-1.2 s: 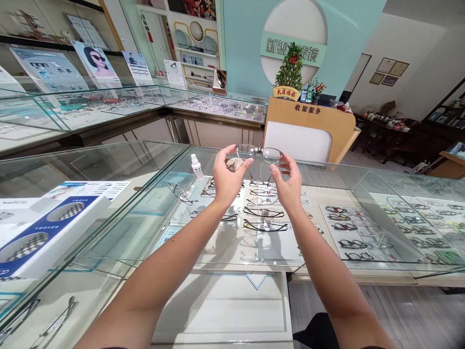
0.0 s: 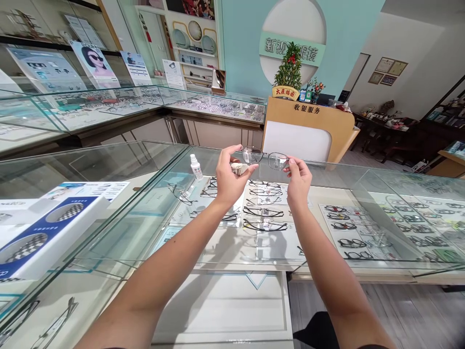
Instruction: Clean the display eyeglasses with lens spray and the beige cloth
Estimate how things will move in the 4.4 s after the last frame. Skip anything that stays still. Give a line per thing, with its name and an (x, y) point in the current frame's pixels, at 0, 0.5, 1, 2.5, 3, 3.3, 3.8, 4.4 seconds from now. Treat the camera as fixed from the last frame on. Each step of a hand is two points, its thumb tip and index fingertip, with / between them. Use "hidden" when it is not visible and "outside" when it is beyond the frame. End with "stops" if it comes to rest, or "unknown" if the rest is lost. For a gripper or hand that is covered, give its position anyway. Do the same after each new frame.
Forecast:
thin metal-framed eyeglasses: (264, 158) (266, 160) (266, 162) (259, 162) (217, 198) (214, 202) (213, 201) (251, 175)
beige cleaning cloth: (239, 169) (241, 169) (245, 170) (243, 169) (223, 186) (219, 191) (220, 185) (233, 172)
left hand: (255, 166)/(241, 148) (257, 167)/(244, 150) (263, 169)/(251, 150) (259, 169)/(256, 170) (226, 198)/(222, 194) (219, 206)/(214, 202) (219, 198)/(217, 193) (249, 183)/(242, 184)
right hand: (292, 158)/(285, 158) (291, 159)/(285, 158) (280, 163)/(277, 161) (261, 176)/(256, 173) (275, 170)/(271, 173) (274, 170)/(270, 173) (274, 170)/(270, 174) (271, 177)/(269, 180)

